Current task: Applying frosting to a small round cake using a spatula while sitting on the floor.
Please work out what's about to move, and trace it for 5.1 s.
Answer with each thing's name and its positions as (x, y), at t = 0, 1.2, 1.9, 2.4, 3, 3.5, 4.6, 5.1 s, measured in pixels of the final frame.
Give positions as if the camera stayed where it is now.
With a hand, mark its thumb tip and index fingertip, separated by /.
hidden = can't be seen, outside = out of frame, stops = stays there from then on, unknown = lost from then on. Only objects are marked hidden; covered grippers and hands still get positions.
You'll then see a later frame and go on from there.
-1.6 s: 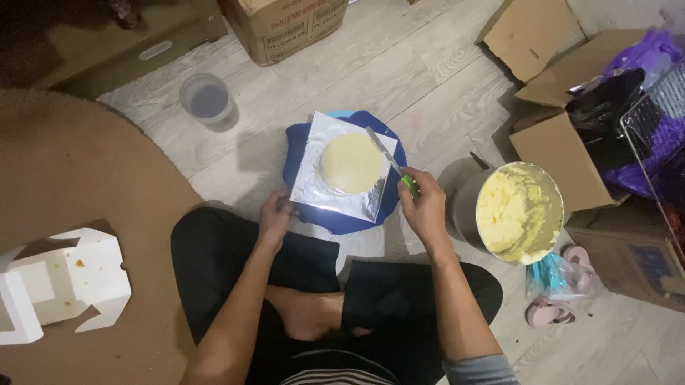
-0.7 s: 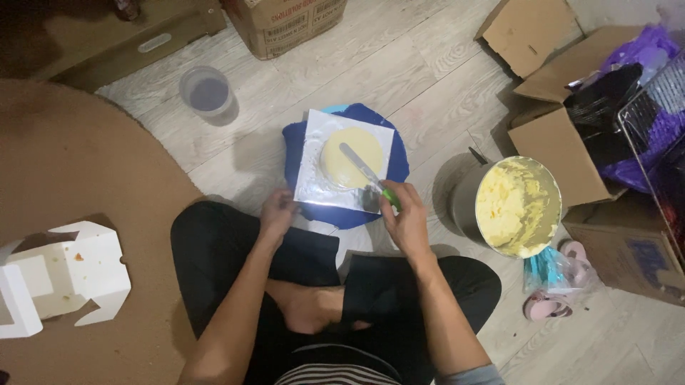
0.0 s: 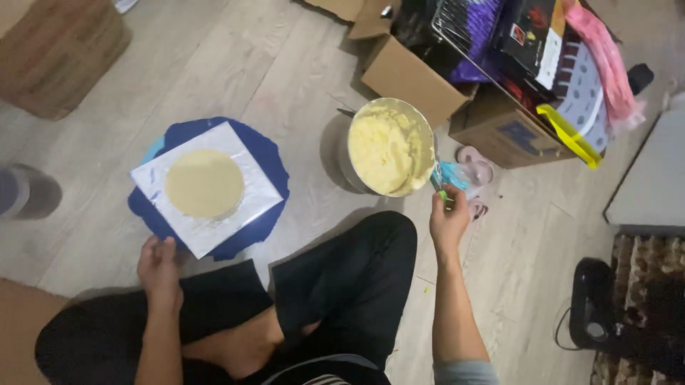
green-handled metal spatula: (438, 174) (263, 169) (241, 162) (234, 175) (298, 188) (446, 172) (285, 175) (266, 161)
cake turntable with blue mat: (209, 189) (227, 186) (223, 186) (218, 186) (221, 181) (215, 188) (219, 182) (219, 183)
round frosted cake on foil board: (205, 185) (228, 184) (227, 184) (222, 186) (226, 180) (217, 189) (232, 178) (235, 174)
left hand: (171, 237)/(157, 234) (197, 242)/(190, 244) (193, 244)/(188, 243) (190, 243)/(188, 241) (213, 239)/(195, 244) (190, 242)/(191, 242) (222, 245)/(216, 241) (206, 238)/(209, 240)
right hand: (439, 194)/(445, 186) (280, 184)/(276, 173) (262, 172)/(251, 164) (254, 182)/(243, 172) (316, 204)/(311, 192) (446, 193)/(450, 185) (294, 194)/(295, 183) (284, 177)/(280, 167)

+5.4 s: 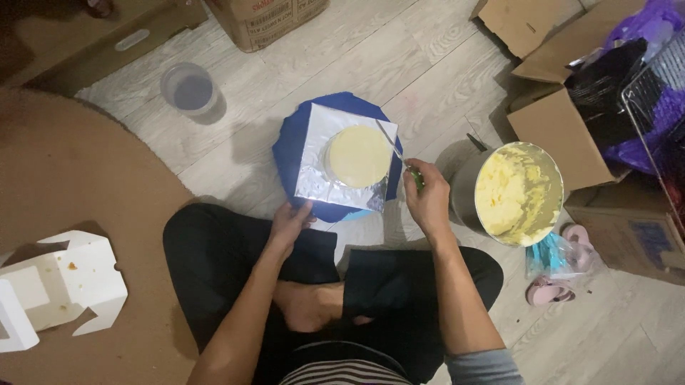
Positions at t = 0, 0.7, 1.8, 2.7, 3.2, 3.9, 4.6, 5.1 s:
green-handled metal spatula: (397, 153) (385, 159) (557, 248) (469, 217) (398, 156) (384, 154) (366, 167) (342, 181)
left hand: (310, 200)/(307, 204) (311, 200)/(307, 203) (309, 198)/(299, 201) (306, 199)/(294, 197) (313, 201)/(302, 201) (311, 202)/(305, 204) (320, 208)/(312, 217) (322, 208)/(311, 218)
right hand: (409, 172)/(408, 161) (398, 177)/(395, 164) (555, 259)/(560, 254) (464, 235)/(473, 224) (403, 179)/(404, 166) (395, 177)/(394, 161) (379, 192)/(378, 176) (357, 205)/(354, 188)

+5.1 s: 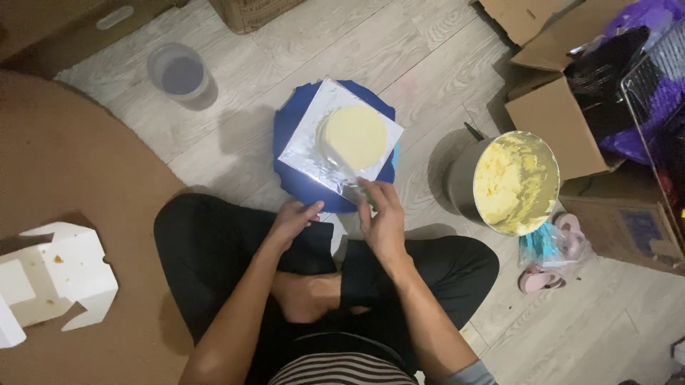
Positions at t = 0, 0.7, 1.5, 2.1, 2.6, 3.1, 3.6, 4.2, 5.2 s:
green-handled metal spatula: (347, 173) (562, 245) (550, 227) (392, 142) (386, 142) (374, 154) (352, 165) (385, 151) (359, 165)
left hand: (324, 200)/(312, 210) (301, 185)/(288, 184) (265, 172)/(267, 176) (289, 181)/(281, 180) (289, 180)/(279, 180) (293, 183)/(285, 184) (290, 182)/(283, 182) (283, 177)/(275, 180) (313, 199)/(307, 202)
right hand: (362, 199)/(359, 181) (555, 254)/(566, 251) (537, 241)/(551, 230) (404, 161)/(400, 149) (398, 161)/(395, 148) (387, 173)/(383, 159) (368, 187)/(363, 172) (397, 170)/(394, 158) (370, 188)/(368, 174)

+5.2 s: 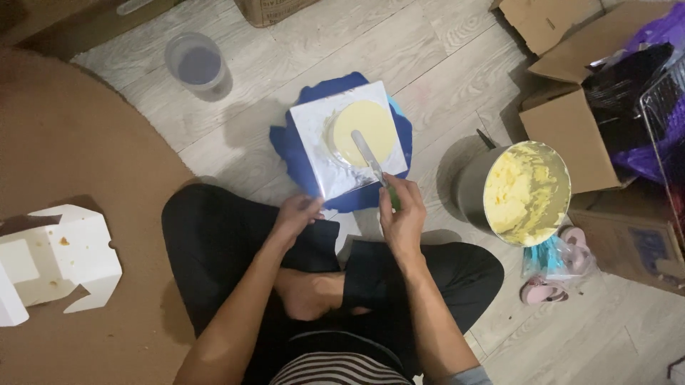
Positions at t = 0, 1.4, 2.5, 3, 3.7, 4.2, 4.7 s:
green-handled metal spatula: (374, 166) (483, 207) (549, 281) (529, 223) (602, 264) (595, 252) (578, 242)
round frosted cake on foil board: (360, 135) (355, 131) (349, 123) (353, 134) (355, 128) stops
left hand: (321, 197)/(314, 200) (337, 204)/(317, 199) (338, 201)/(324, 197) (323, 206)/(319, 209) (326, 201)/(322, 204) (330, 201)/(326, 204) (330, 202)/(327, 205)
right hand: (384, 190)/(382, 175) (480, 236)/(487, 224) (541, 295)/(547, 292) (521, 253)/(533, 238) (620, 282)/(618, 267) (618, 266)/(613, 256) (596, 273)/(589, 258)

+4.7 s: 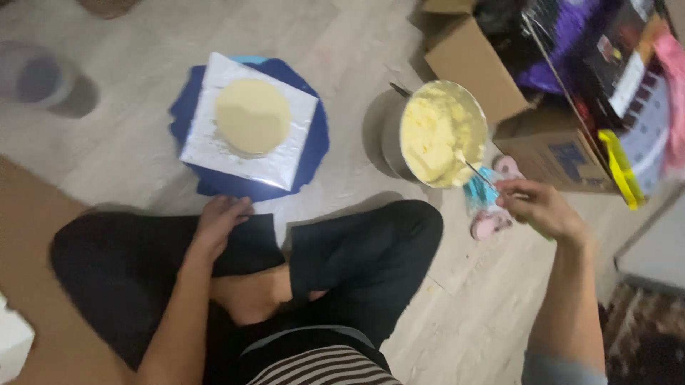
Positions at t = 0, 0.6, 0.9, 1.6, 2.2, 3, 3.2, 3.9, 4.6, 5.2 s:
green-handled metal spatula: (485, 180) (307, 154) (277, 144) (275, 145) (269, 132) (255, 111) (257, 107) (334, 118) (475, 206) (480, 199)
cake turntable with blue mat: (249, 129) (239, 136) (233, 131) (237, 134) (236, 135) (233, 136) (232, 136) (236, 137) (245, 125) (256, 123)
round frosted cake on foil board: (252, 117) (257, 117) (258, 111) (268, 121) (267, 122) (262, 123) (262, 123) (265, 123) (256, 116) (267, 114)
left hand: (245, 200)/(245, 204) (193, 182)/(192, 184) (197, 175)/(193, 174) (194, 182)/(187, 180) (194, 184)/(193, 182) (193, 187)/(192, 183) (193, 187)/(191, 183) (196, 186)/(195, 185) (210, 181)/(208, 174) (220, 169)/(207, 170)
right hand: (503, 204)/(496, 192) (314, 181)/(314, 158) (287, 164)/(286, 146) (292, 151)/(279, 143) (280, 131)/(265, 129) (271, 112)/(253, 106) (272, 111)/(256, 101) (343, 140)/(344, 130) (480, 213)/(470, 213) (476, 218)/(487, 204)

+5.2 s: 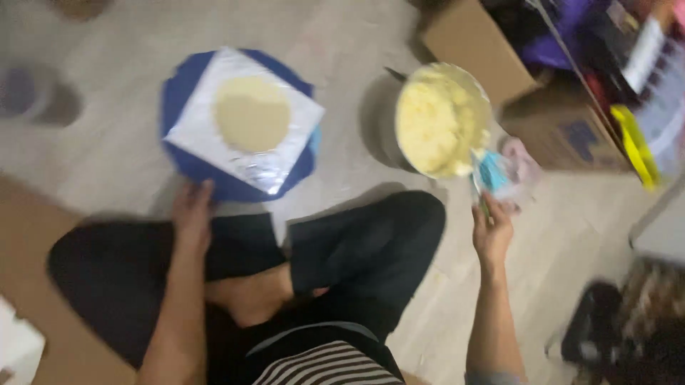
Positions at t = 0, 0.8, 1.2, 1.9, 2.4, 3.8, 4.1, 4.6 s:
green-handled metal spatula: (478, 187) (263, 174) (243, 165) (258, 140) (222, 179) (315, 138) (485, 168) (475, 171)
cake turntable with blue mat: (240, 125) (214, 143) (216, 140) (210, 142) (213, 143) (218, 139) (228, 136) (230, 135)
round frosted cake on foil board: (250, 114) (240, 125) (245, 121) (238, 127) (240, 128) (237, 125) (244, 124) (238, 123)
left hand: (207, 177)/(194, 178) (195, 193)/(196, 192) (196, 194)/(194, 191) (191, 195)/(192, 192) (193, 195)/(195, 194) (192, 195)/(188, 194) (203, 194)/(189, 197) (213, 191)/(203, 189)
right hand: (475, 206)/(485, 192) (285, 194)/(273, 176) (269, 175)/(251, 164) (278, 164)/(269, 148) (240, 205)/(233, 184) (326, 172)/(325, 150) (479, 187)/(490, 176) (468, 191)/(478, 181)

